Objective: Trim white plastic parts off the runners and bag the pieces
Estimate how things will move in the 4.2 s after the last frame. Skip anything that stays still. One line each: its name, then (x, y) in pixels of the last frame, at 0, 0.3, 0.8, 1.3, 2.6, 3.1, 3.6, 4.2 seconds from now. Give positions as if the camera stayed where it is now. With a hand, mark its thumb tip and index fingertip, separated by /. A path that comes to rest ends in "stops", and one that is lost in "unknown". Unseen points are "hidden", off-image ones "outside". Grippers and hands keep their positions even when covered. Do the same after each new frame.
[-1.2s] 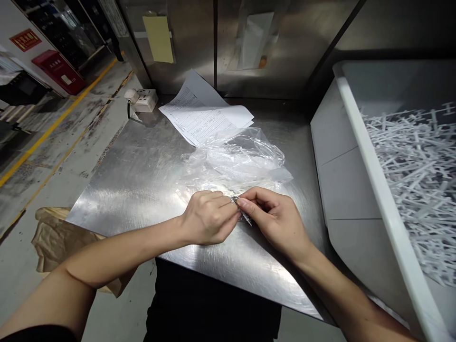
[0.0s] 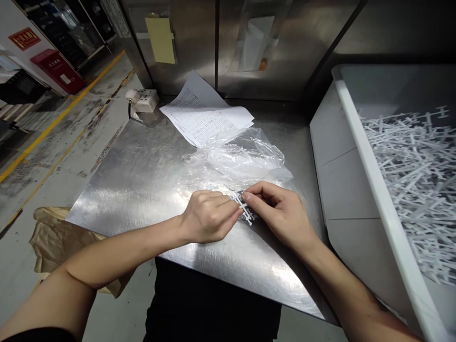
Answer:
white plastic runner with parts: (243, 207) (243, 208) (245, 210) (244, 206) (234, 190) (236, 195) stops
left hand: (240, 208)/(228, 216) (240, 208)/(229, 217) (241, 211)/(230, 219) (239, 209)/(230, 216) (234, 190)/(228, 205) (231, 194)/(228, 199) (230, 193)/(225, 200) (230, 194)/(223, 201)

